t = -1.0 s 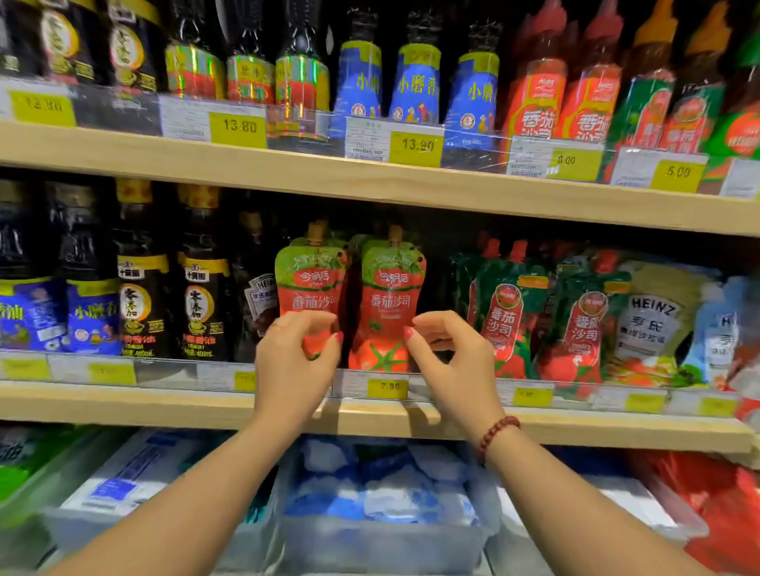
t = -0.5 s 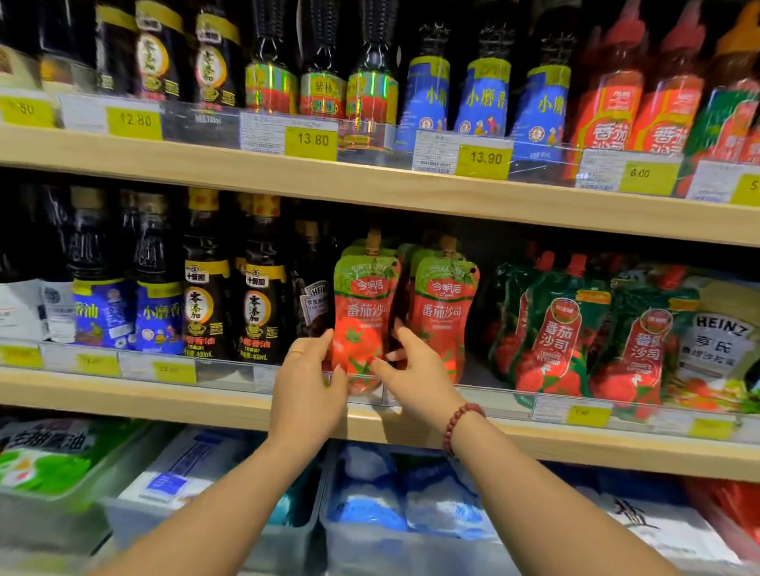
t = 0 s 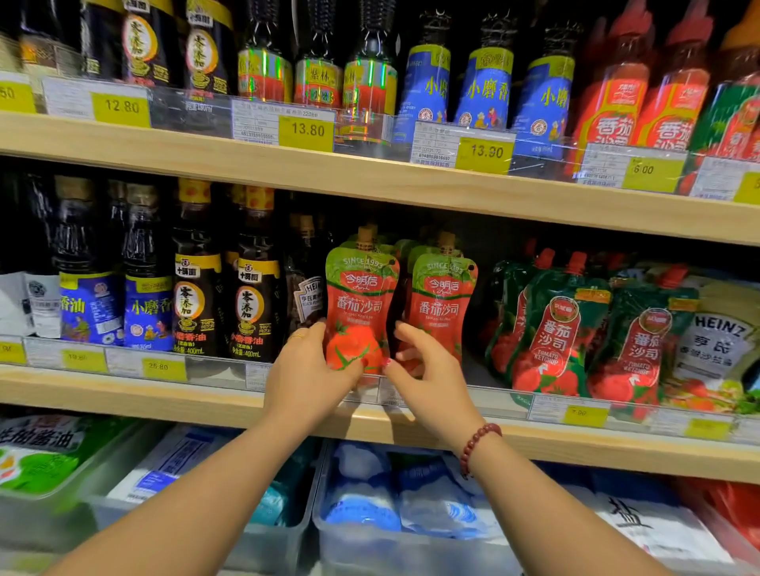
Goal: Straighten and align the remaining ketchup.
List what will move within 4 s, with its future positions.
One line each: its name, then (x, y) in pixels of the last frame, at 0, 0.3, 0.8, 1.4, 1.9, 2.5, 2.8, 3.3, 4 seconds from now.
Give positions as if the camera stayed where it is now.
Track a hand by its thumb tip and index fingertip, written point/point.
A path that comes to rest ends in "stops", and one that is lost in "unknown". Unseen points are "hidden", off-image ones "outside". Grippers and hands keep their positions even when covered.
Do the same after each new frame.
left hand: (365, 353)/(340, 331) (368, 344)/(328, 326) (449, 345)/(401, 303) (429, 340)/(410, 326) (500, 353)/(470, 320) (570, 368)/(506, 330) (570, 365)/(506, 326) (653, 361)/(614, 302) (656, 373)/(613, 316)
right hand: (385, 358)/(393, 319) (460, 377)/(466, 375) (476, 387)/(474, 396) (477, 393)/(472, 391) (580, 403)/(603, 392) (596, 415)/(618, 403) (597, 414)/(619, 401) (620, 419)/(624, 412) (612, 424)/(628, 414)

